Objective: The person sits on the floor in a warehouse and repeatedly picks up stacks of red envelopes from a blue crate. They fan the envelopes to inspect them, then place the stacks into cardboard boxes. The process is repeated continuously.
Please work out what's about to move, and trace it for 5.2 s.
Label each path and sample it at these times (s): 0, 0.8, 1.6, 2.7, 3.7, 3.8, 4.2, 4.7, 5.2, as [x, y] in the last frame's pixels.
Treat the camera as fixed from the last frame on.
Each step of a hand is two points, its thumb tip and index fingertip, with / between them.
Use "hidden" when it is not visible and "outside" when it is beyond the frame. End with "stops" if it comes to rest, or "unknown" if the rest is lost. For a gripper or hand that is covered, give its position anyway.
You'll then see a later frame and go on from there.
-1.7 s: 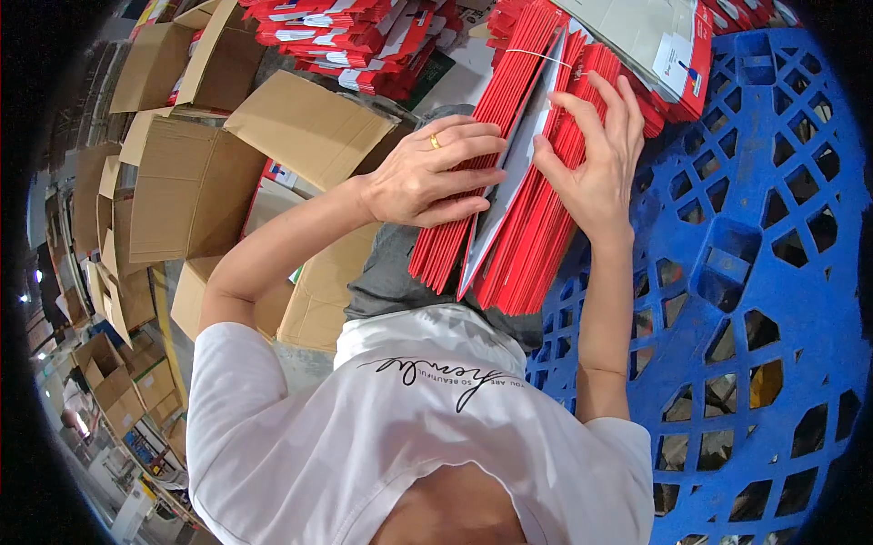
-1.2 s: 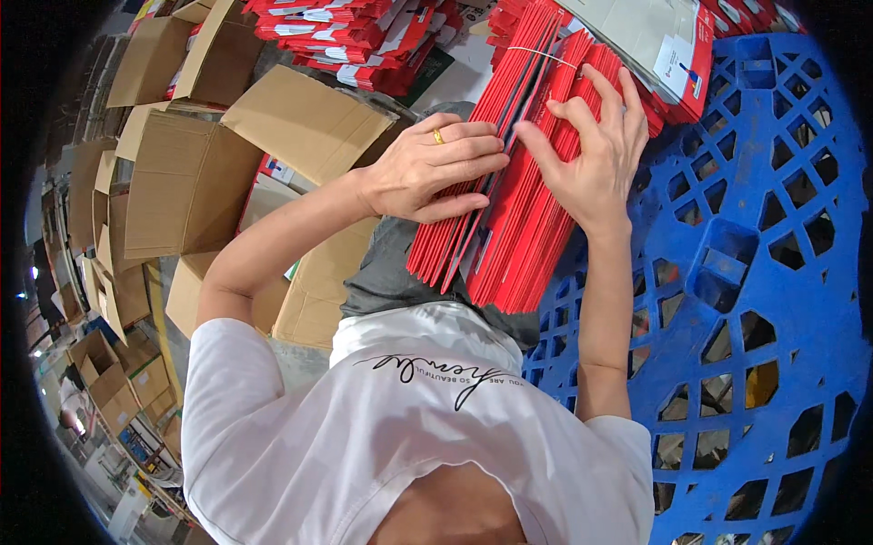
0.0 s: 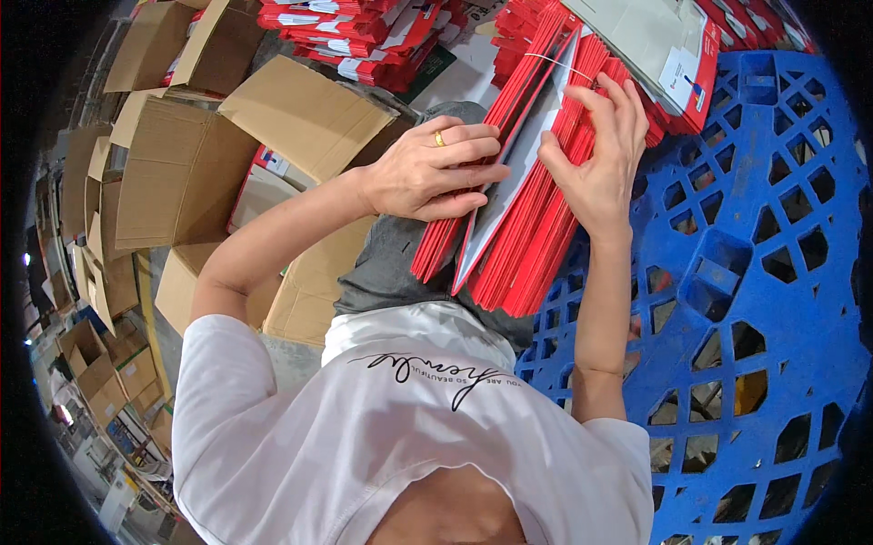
banded bundle of red and white flat cartons: [502, 166] [510, 172] [525, 169] [485, 156] [335, 211] [349, 231] [379, 248] [328, 269] [300, 248]
banded bundle of red and white flat cartons: [559, 204] [562, 204] [569, 206] [557, 188] outside [459, 16] [406, 110] [328, 138] [277, 194]
left hand: [477, 200]/[507, 173] [493, 215]/[496, 166] [495, 213]/[513, 172] [505, 192]/[476, 80] [281, 205]/[288, 168] [272, 200]/[289, 169] [287, 186]/[306, 170] [249, 217]/[268, 207] [253, 232]/[257, 230]
right hand: [551, 132]/[559, 97] [543, 127]/[548, 103] [550, 130]/[563, 108] [597, 155]/[545, 103] [678, 28]/outside [565, 41]/[551, 29] [446, 109]/[463, 84] [322, 110]/[342, 103] [267, 169]/[279, 154]

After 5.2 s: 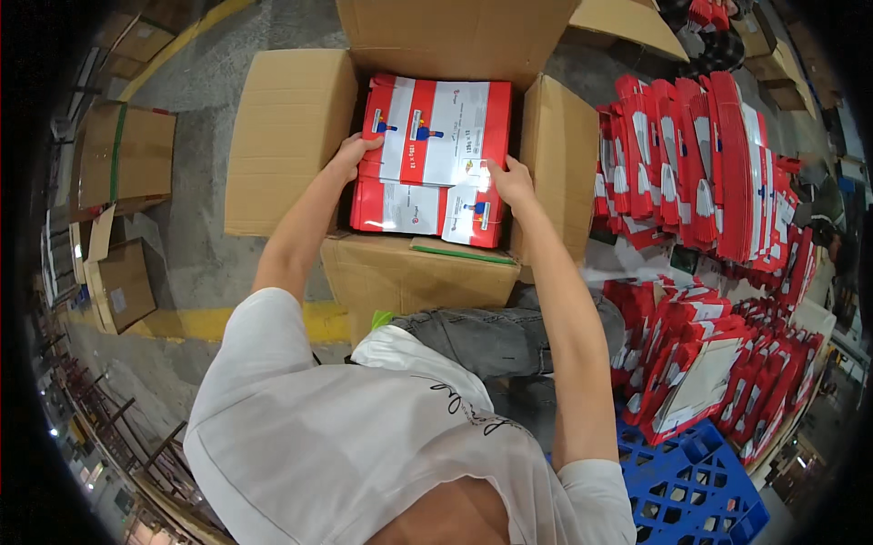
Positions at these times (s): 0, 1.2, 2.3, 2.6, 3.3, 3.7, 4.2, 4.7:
banded bundle of red and white flat cartons: [436, 147] [464, 170] stops
banded bundle of red and white flat cartons: [698, 383] [698, 383] [689, 363] [688, 362] [698, 379] [706, 496] outside [646, 426]
banded bundle of red and white flat cartons: hidden hidden [738, 333] [738, 333] [731, 308] [708, 356] [711, 462] [625, 432]
left hand: [384, 137]/[381, 135] [590, 342]/[606, 333] [705, 327]/[714, 298] [704, 325]/[713, 297] [716, 316]/[705, 295] [716, 354]/[720, 339] [758, 398]/[766, 431] [609, 400]/[612, 413]
right hand: [486, 155]/[496, 150] outside [701, 401]/[689, 394] [698, 396]/[690, 393] [708, 431]/[708, 426] [693, 518]/[696, 522] outside [636, 433]/[655, 442]

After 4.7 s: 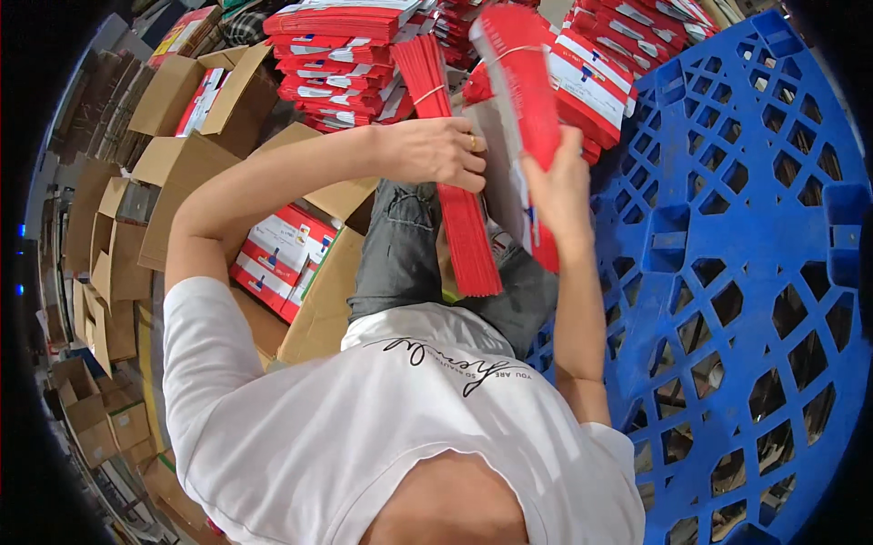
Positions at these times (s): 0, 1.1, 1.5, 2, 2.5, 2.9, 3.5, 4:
banded bundle of red and white flat cartons: [522, 136] [508, 156] [492, 143] [473, 132] [482, 132] [486, 131] stops
banded bundle of red and white flat cartons: [447, 163] [467, 158] [445, 144] [429, 140] stops
left hand: [448, 176]/[468, 175] [461, 171]/[483, 166] [423, 158]/[463, 141] [450, 217]/[477, 200] [450, 213]/[480, 194] stops
right hand: [525, 151]/[555, 127] [482, 178]/[513, 147] [491, 168]/[495, 156] [481, 156]/[493, 138] [483, 152]/[505, 150] [506, 155]/[490, 124] [492, 152]/[507, 140] [513, 160]/[500, 128]

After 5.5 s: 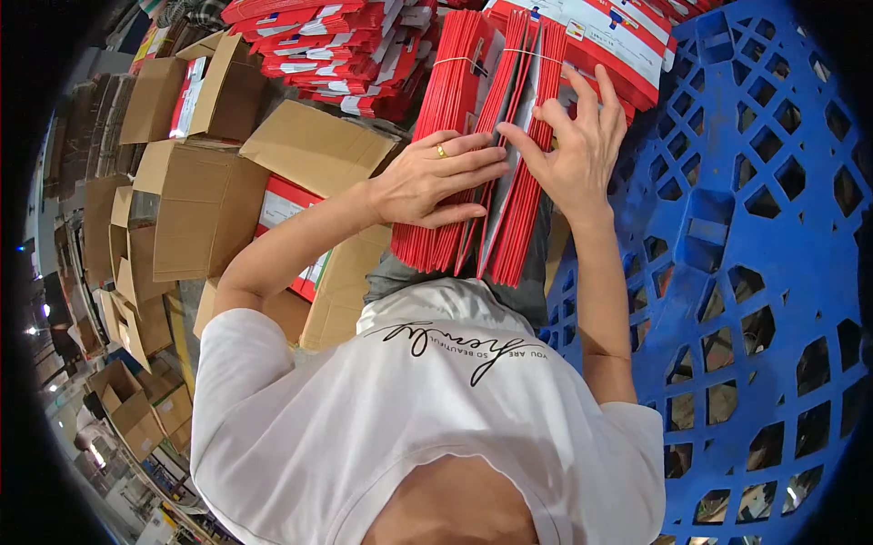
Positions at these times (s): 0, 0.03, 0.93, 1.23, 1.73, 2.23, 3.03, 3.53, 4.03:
banded bundle of red and white flat cartons: [516, 147] [515, 147] [525, 153] [526, 153] [534, 153] [537, 155] [533, 154] [534, 156] [542, 166]
banded bundle of red and white flat cartons: [441, 136] [441, 136] [441, 140] [440, 141] [445, 141] [444, 142] [449, 142] [472, 148] [477, 148]
left hand: [478, 211]/[503, 168] [478, 210]/[503, 168] [479, 206]/[505, 169] [479, 207]/[508, 169] [488, 206]/[520, 162] [487, 201]/[507, 162] [485, 201]/[496, 171] stops
right hand: [514, 123]/[542, 116] [517, 124]/[543, 117] [527, 134]/[545, 118] [540, 137]/[537, 93] [530, 127]/[543, 106] [539, 129]/[538, 105] [529, 130]/[527, 104] [494, 129]/[529, 114] [529, 128]/[500, 95]

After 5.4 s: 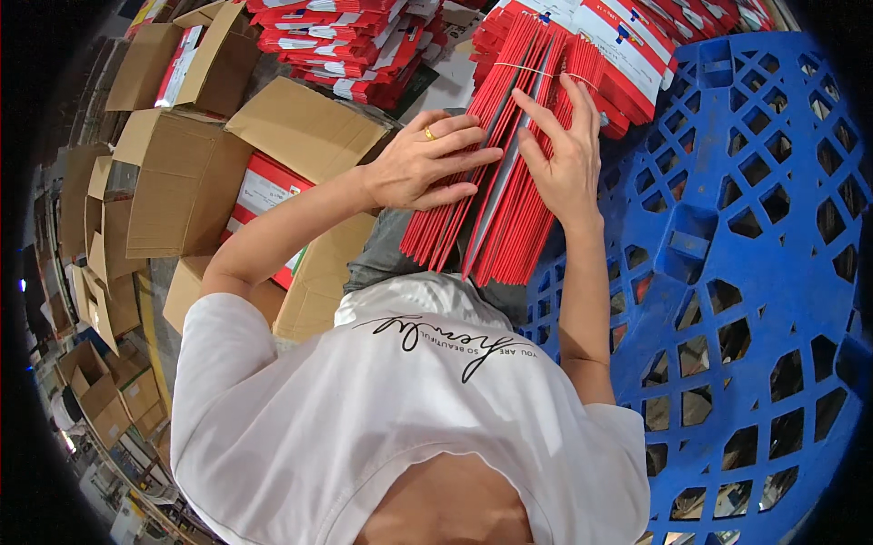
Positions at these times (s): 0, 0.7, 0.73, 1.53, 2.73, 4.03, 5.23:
banded bundle of red and white flat cartons: [548, 170] [554, 175] [554, 175] [552, 176] [551, 174] [536, 150] [502, 138]
banded bundle of red and white flat cartons: [491, 150] [500, 154] [500, 154] [501, 156] [503, 160] [483, 142] [424, 136]
left hand: [469, 190]/[498, 156] [474, 189]/[503, 156] [474, 189]/[503, 157] [474, 189]/[499, 150] [475, 190]/[488, 157] [506, 212]/[483, 103] [418, 137]/[412, 112]
right hand: [525, 131]/[517, 94] [529, 131]/[544, 97] [530, 132]/[541, 94] [523, 126]/[542, 95] [527, 134]/[533, 89] [571, 153]/[558, 119] [512, 127]/[490, 116]

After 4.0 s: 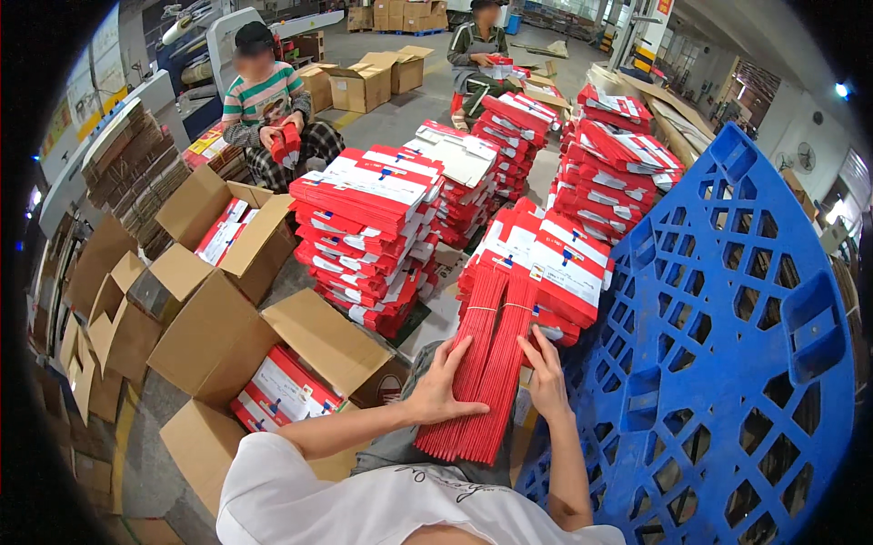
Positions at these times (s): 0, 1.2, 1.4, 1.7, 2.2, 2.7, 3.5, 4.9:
banded bundle of red and white flat cartons: [505, 365] [479, 359] [495, 300] [439, 318] [418, 359] [417, 363] [364, 267] hidden
banded bundle of red and white flat cartons: [467, 362] [407, 366] [393, 380] [395, 422] [386, 437] [380, 434] [320, 348] [292, 411]
left hand: [486, 411]/[466, 335] [419, 360]/[414, 341] [378, 369]/[381, 348] [356, 379]/[359, 356] [353, 371]/[362, 362] [357, 371]/[365, 368] [307, 369]/[278, 330] [339, 435]/[336, 424]
right hand: [531, 363]/[518, 340] [486, 350]/[470, 344] [546, 318]/[538, 279] [505, 329]/[509, 328] [450, 365]/[468, 354] [464, 361]/[458, 366] [470, 285]/[474, 267] [289, 342]/[274, 335]

